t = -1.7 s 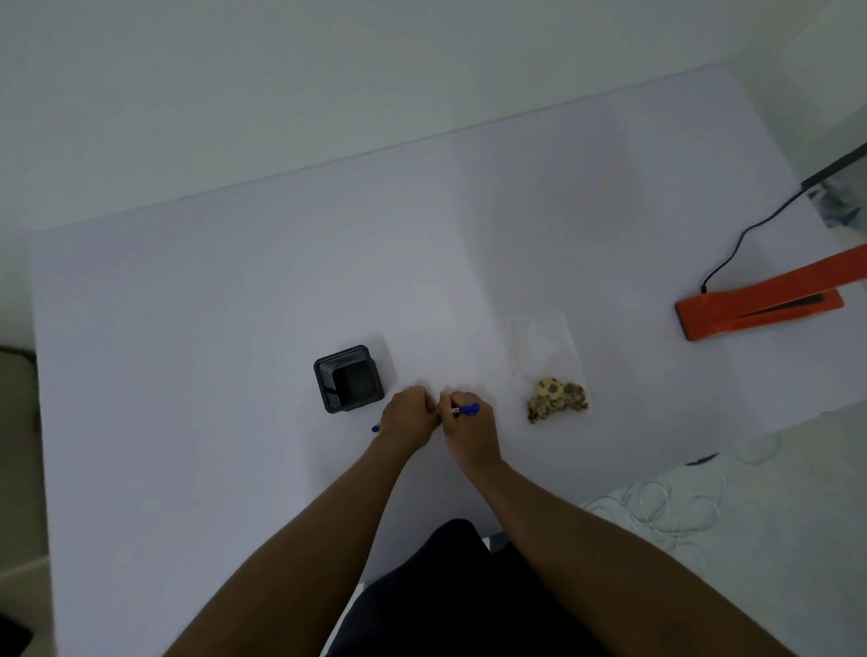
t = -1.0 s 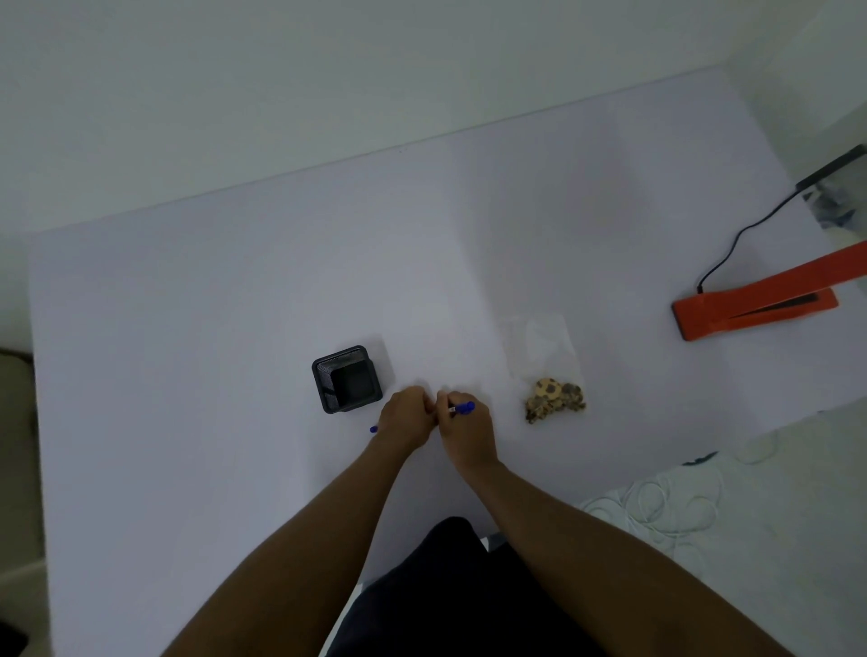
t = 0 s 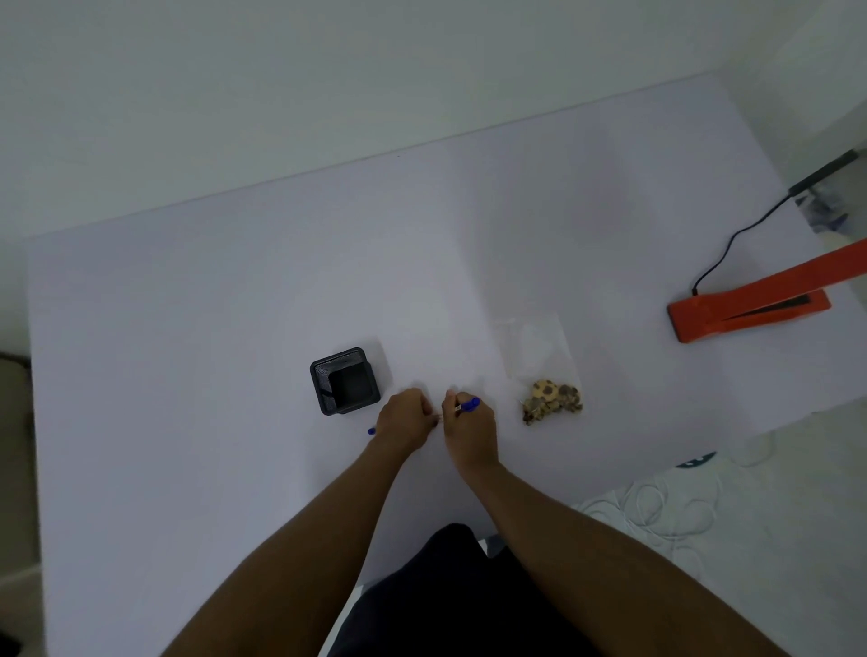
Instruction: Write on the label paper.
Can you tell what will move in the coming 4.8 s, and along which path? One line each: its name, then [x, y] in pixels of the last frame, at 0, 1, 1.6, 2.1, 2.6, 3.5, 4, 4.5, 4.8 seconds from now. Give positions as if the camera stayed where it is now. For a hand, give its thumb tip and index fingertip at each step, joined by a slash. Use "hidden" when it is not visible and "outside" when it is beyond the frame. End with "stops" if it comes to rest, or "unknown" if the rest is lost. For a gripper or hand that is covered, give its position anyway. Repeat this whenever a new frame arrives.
blue marker pen: [465, 406] [459, 411] [460, 413] [457, 416] [459, 416] [459, 418] [468, 421] [449, 424] [438, 406]
small blue marker cap: [371, 431] [371, 431] [371, 431] [371, 431] [371, 431] [371, 431] [371, 431] [371, 432] [388, 427]
left hand: [435, 413]/[429, 421] [435, 411]/[429, 421] [434, 412]/[429, 422] [432, 411]/[428, 423] [434, 412]/[428, 425] [435, 413]/[428, 426] [439, 412]/[430, 424] [384, 436]/[369, 419] [375, 426]/[383, 428]
right hand: [452, 393]/[451, 420] [446, 397]/[448, 423] [447, 399]/[448, 423] [445, 401]/[444, 426] [448, 400]/[447, 424] [452, 404]/[449, 425] [443, 396]/[446, 425] [423, 401]/[425, 414] [427, 380]/[403, 394]

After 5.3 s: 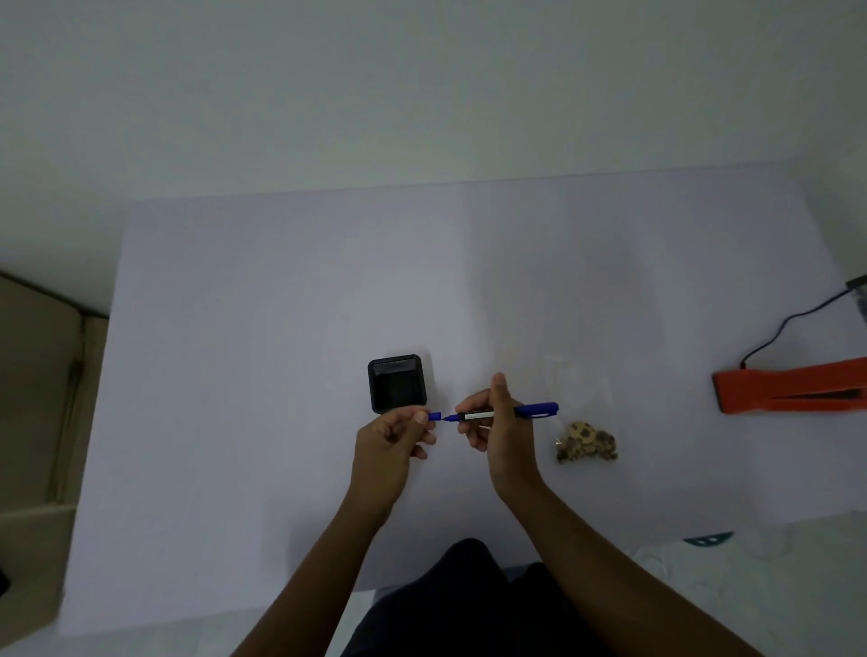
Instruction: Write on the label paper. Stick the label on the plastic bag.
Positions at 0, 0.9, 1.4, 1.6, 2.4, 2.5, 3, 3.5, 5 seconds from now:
blue marker pen: [501, 413] [486, 397] [367, 365] [382, 380] [349, 269] [349, 259] stops
small blue marker cap: [433, 416] [430, 407] [333, 354] [361, 367] [340, 257] [340, 247] stops
black mesh pen holder: [397, 383] [397, 383] [397, 383] [397, 383] [369, 285] [368, 278] stops
left hand: [417, 416]/[427, 410] [414, 402]/[432, 414] [321, 339]/[314, 358] [356, 352]/[341, 367] [352, 273]/[356, 279] [351, 268]/[355, 271] [405, 337]/[394, 326] [499, 445]/[488, 440] [497, 441]/[491, 435]
right hand: [497, 378]/[459, 412] [468, 376]/[454, 400] [439, 370]/[431, 385] [424, 387]/[422, 387] [389, 290]/[385, 296] [388, 281]/[384, 287] [450, 337]/[442, 331] [525, 458]/[512, 433] [513, 459]/[501, 439]

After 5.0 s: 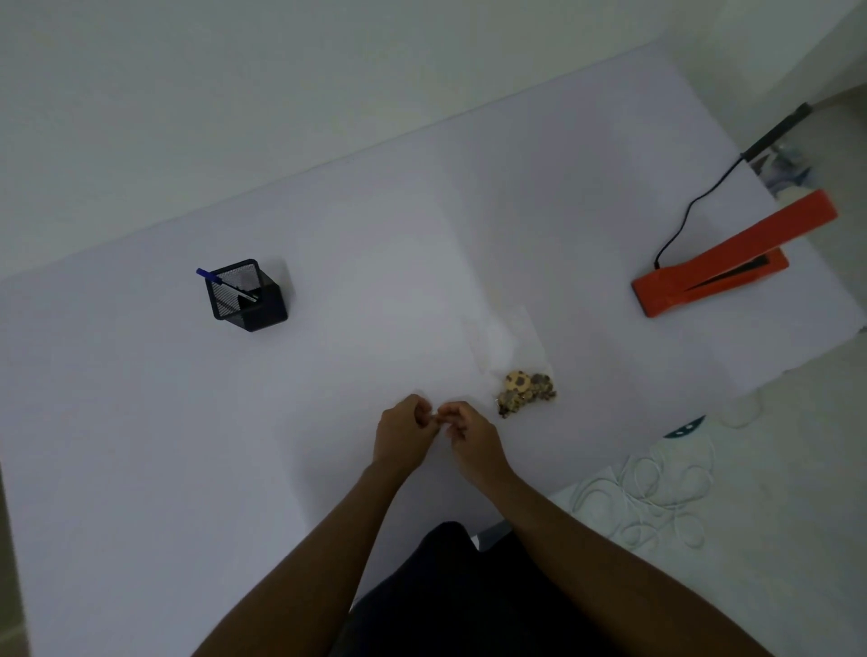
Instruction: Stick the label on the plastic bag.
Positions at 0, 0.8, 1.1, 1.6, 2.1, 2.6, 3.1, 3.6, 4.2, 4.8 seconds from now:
small white sticker label: [435, 417] [430, 374] [470, 351] [512, 358] stops
left hand: [437, 419]/[430, 414] [414, 373]/[424, 365] [456, 354]/[457, 337] [503, 354]/[507, 359] [500, 356]/[503, 361] [492, 357]/[494, 365] [493, 356]/[497, 364] [492, 357]/[496, 365] [500, 347]/[484, 366] [494, 347]/[479, 365]
right hand: [458, 430]/[441, 414] [432, 396]/[441, 365] [486, 355]/[483, 359] [523, 356]/[520, 358] [513, 352]/[520, 361] [512, 353]/[523, 362] [514, 353]/[529, 360] [512, 354]/[533, 358] [513, 350]/[532, 354] [518, 346]/[529, 346]

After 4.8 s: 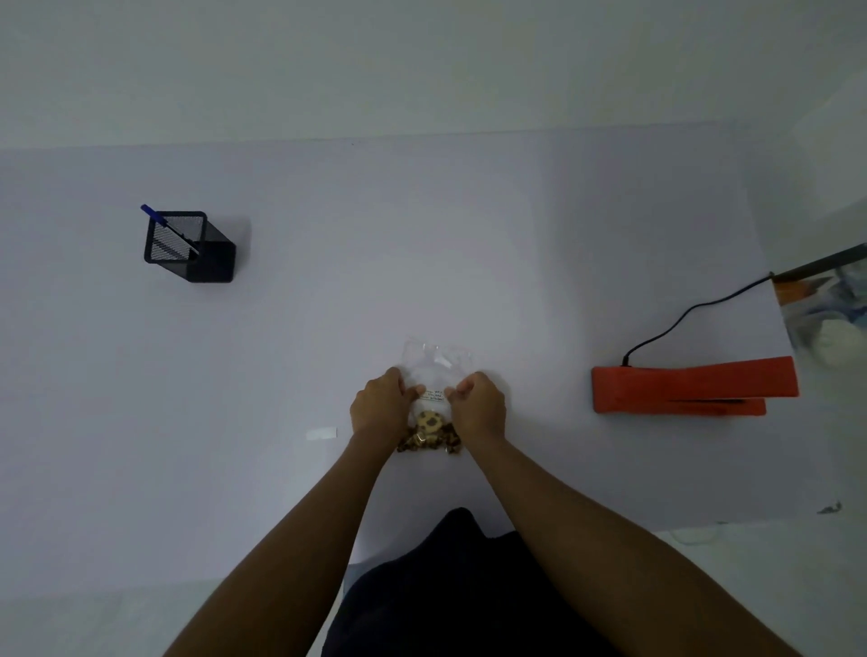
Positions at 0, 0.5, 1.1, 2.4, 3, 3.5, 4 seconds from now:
small white sticker label: [433, 394] [432, 396] [425, 344] [414, 248] stops
clear plastic bag of snacks: [432, 408] [432, 409] [425, 355] [417, 259] stops
orange heat sealer: [688, 387] [688, 387] [688, 387] [688, 387] [689, 387] [651, 339] [628, 241]
left hand: [422, 382]/[399, 396] [410, 392]/[403, 398] [400, 384]/[386, 368] [521, 367]/[495, 349] [662, 390]/[612, 384] [655, 341]/[612, 339] [629, 226]/[578, 245]
right hand: [449, 390]/[460, 395] [455, 395]/[457, 394] [445, 388]/[447, 384] [542, 383]/[536, 373] [723, 438]/[756, 423] [724, 388]/[732, 344] [685, 278]/[688, 251]

